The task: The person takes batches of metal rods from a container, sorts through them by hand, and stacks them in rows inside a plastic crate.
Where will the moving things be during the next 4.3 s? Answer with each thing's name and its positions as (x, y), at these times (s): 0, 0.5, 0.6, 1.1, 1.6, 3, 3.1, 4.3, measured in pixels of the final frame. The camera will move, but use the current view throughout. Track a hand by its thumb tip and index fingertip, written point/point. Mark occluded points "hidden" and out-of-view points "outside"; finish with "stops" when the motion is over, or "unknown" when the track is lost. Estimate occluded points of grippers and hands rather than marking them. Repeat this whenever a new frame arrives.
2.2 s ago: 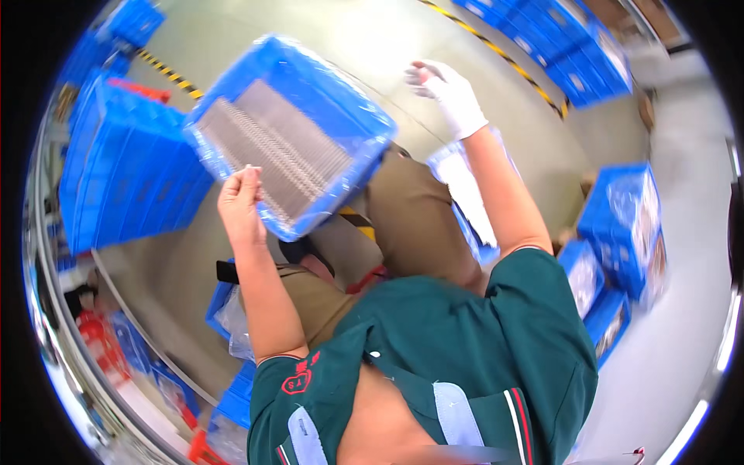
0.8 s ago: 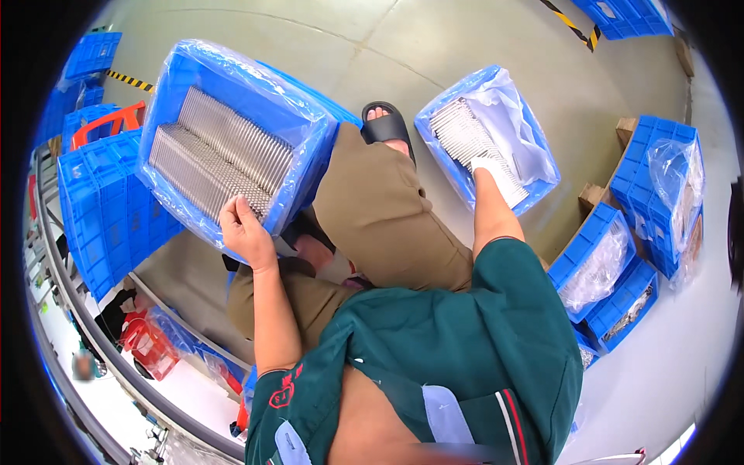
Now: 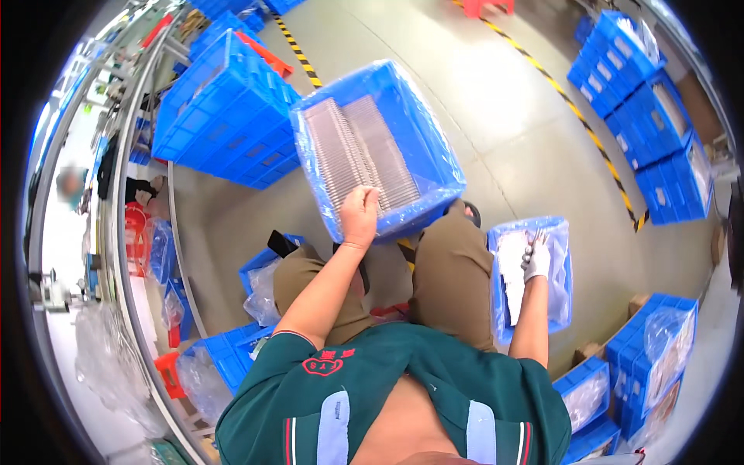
bunch of metal rods: (537, 241) (385, 114) (358, 125) (340, 150) (340, 156) (341, 172) (340, 172) (334, 188)
left hand: (375, 191)/(372, 192) (315, 141)/(322, 148) (306, 146)/(315, 149) (313, 155)/(320, 161) (317, 159)/(321, 164) (318, 163)/(321, 164) (319, 163)/(321, 164) (322, 170)/(325, 172)
right hand: (539, 238)/(531, 244) (389, 105)/(382, 127) (360, 114)/(356, 136) (339, 157)/(345, 160) (337, 160)/(342, 157) (336, 168)/(344, 171) (335, 172)/(345, 176) (325, 181)/(344, 196)

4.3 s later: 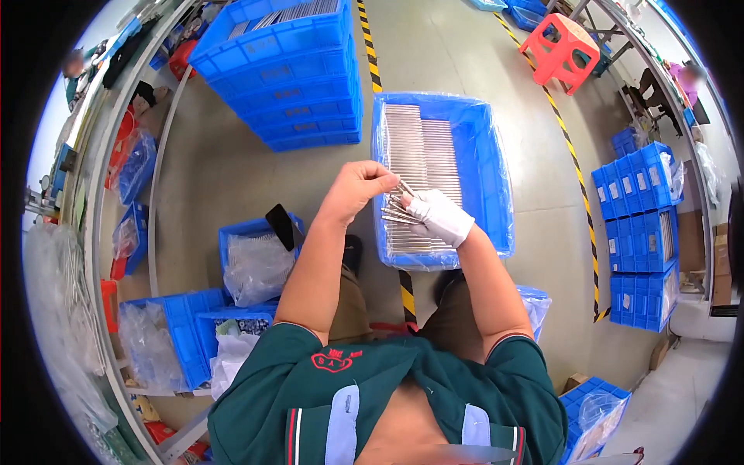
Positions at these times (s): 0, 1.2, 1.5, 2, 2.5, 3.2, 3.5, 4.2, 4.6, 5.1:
bunch of metal rods: (402, 206) (419, 194) (422, 195) (414, 204) (439, 179) (431, 177) (423, 182) (418, 186) (418, 195) (415, 196)
left hand: (396, 181)/(396, 184) (409, 171)/(426, 170) (411, 170)/(424, 173) (417, 165)/(412, 168) (400, 162)/(405, 173) (408, 171)/(409, 179) (403, 170)/(405, 175) (408, 173)/(408, 179) (399, 167)/(399, 176) (405, 182)/(405, 185)
right hand: (400, 197)/(406, 217) (435, 156)/(430, 164) (434, 159)/(422, 171) (407, 208)/(403, 212) (437, 181)/(433, 188) (431, 178)/(437, 177) (425, 184)/(433, 184) (421, 191)/(430, 190) (422, 188)/(418, 198) (418, 192)/(417, 204)

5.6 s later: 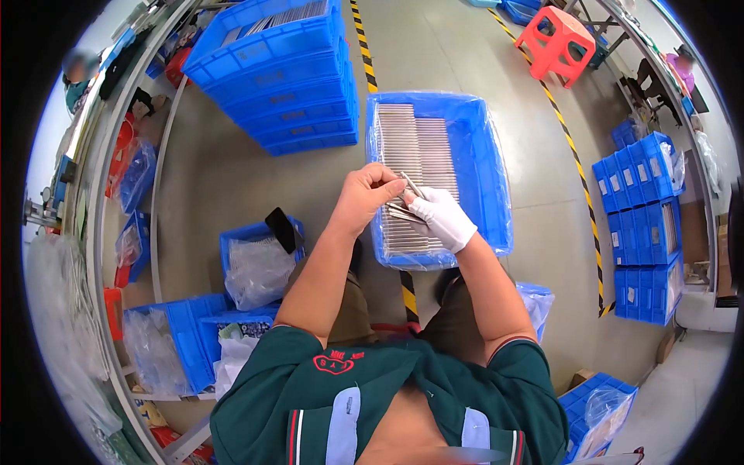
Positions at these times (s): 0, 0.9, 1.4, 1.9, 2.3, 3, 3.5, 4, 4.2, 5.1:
bunch of metal rods: (406, 201) (435, 187) (448, 164) (428, 163) (429, 152) (432, 151) hidden hidden hidden hidden
left hand: (400, 182)/(400, 184) (378, 163)/(380, 166) (379, 168)/(382, 173) (373, 172)/(375, 178) (374, 173)/(375, 178) (373, 171)/(375, 178) (377, 169)/(380, 177) (386, 171)/(388, 176) (413, 189)/(411, 194) (424, 224)/(417, 222)
right hand: (406, 194)/(407, 207) (439, 192)/(439, 197) (450, 174)/(452, 175) (439, 165)/(437, 163) (440, 150)/(433, 150) (447, 152)/(446, 149) (464, 141)/(447, 158) (536, 180)/(531, 174) (564, 283)/(560, 278) (487, 319)/(490, 321)

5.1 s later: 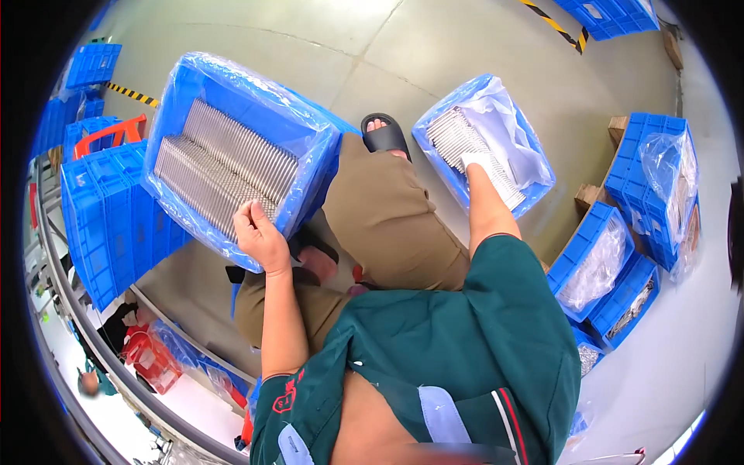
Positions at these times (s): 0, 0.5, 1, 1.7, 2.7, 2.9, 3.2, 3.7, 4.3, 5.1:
bunch of metal rods: hidden hidden (473, 173) (231, 156) (210, 255) (209, 250) (202, 237) (194, 215) (202, 209) (190, 205)
left hand: (253, 204)/(252, 205) (252, 207)/(251, 207) (255, 200)/(254, 200) (212, 190)/(219, 184) (162, 235)/(172, 233) (162, 232)/(174, 228) (163, 237)/(170, 232) (174, 239)/(178, 234) (183, 239)/(185, 234) (181, 232)/(189, 227)
right hand: (461, 151)/(469, 148) (462, 154)/(469, 156) (482, 160)/(474, 158) (194, 150)/(200, 159) (212, 257)/(221, 257) (211, 252)/(224, 252) (204, 232)/(219, 234) (195, 211)/(213, 210) (205, 204)/(220, 198) (193, 209)/(202, 198)

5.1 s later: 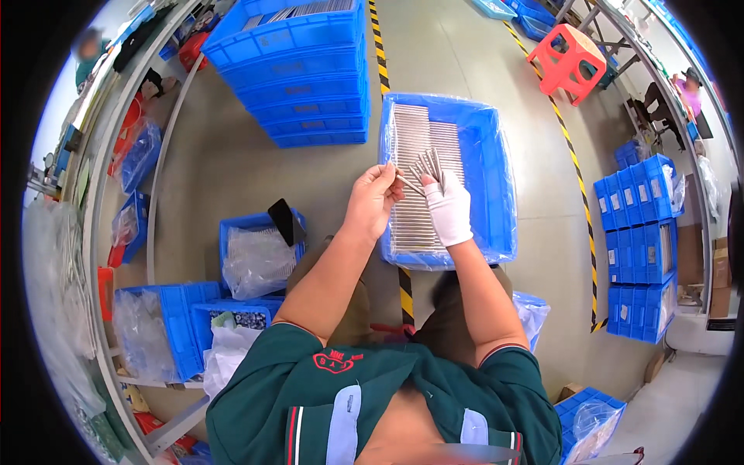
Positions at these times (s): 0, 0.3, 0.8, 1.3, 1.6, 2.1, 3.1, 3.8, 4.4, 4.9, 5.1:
bunch of metal rods: (424, 172) (427, 173) (423, 179) (423, 181) (420, 186) (416, 195) (413, 198) (411, 203) (408, 206) (441, 177) (427, 191)
left hand: (389, 165)/(398, 173) (401, 170)/(406, 176) (400, 167)/(403, 174) (401, 170)/(403, 178) (406, 176)/(406, 182) (399, 169)/(401, 178) (406, 179)/(403, 183) (401, 173)/(400, 179) (392, 165)/(394, 173) (406, 178)/(418, 182) (418, 175)/(432, 175)
right hand: (425, 177)/(432, 182) (429, 177)/(436, 179) (424, 183)/(429, 183) (422, 186)/(430, 185) (419, 191)/(430, 191) (421, 192)/(418, 194) (416, 200)/(423, 206) (413, 205)/(415, 210) (415, 203)/(411, 215) (426, 180)/(426, 182) (429, 164)/(430, 167)

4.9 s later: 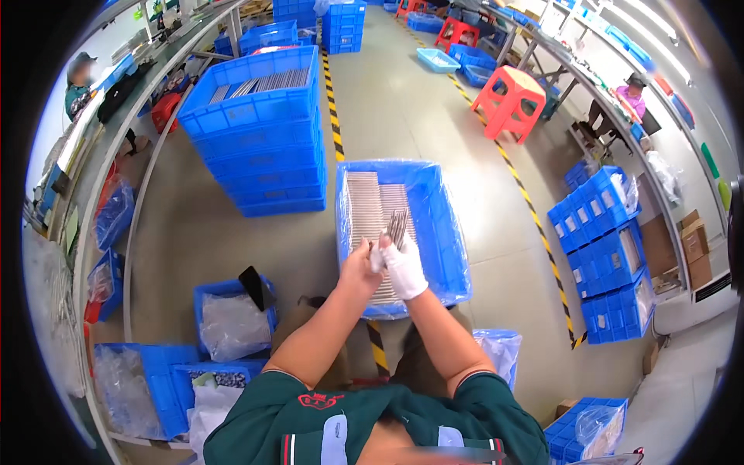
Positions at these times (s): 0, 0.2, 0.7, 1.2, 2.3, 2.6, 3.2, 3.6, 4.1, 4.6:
bunch of metal rods: (394, 232) (382, 247) (383, 252) (375, 266) (393, 241) (392, 238) (385, 244) (383, 243) (383, 252) (375, 257)
left hand: (363, 237)/(375, 240) (374, 233)/(387, 232) (370, 233)/(380, 234) (377, 230)/(372, 230) (367, 236)/(371, 238) (370, 237)/(372, 238) (367, 238)/(367, 238) (366, 236)/(367, 236) (364, 242)/(365, 242) (365, 243)/(365, 244)
right hand: (379, 236)/(380, 238) (380, 222)/(382, 224) (395, 220)/(384, 236) (367, 260)/(362, 270) (390, 245)/(395, 244) (389, 244)/(392, 242) (385, 248)/(390, 245) (385, 248)/(389, 247) (381, 251)/(383, 259) (376, 253)/(378, 266)

